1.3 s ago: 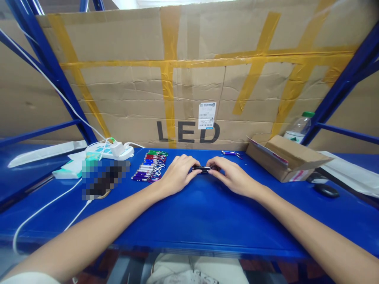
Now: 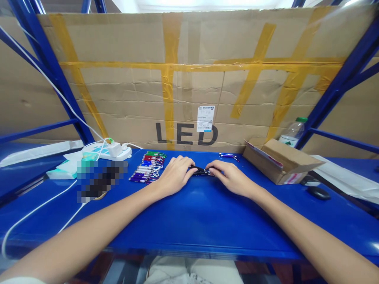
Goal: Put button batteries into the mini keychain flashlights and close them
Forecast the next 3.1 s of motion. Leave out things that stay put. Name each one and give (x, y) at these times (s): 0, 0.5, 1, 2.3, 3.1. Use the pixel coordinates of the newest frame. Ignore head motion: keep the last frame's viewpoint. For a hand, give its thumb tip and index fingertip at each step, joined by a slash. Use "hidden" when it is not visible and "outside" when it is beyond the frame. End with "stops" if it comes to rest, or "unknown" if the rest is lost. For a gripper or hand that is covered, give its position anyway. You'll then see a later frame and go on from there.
left hand: (197, 169)/(194, 169) (197, 170)/(198, 167) (199, 169)/(199, 168) (203, 175)/(201, 174) (202, 175)/(198, 175)

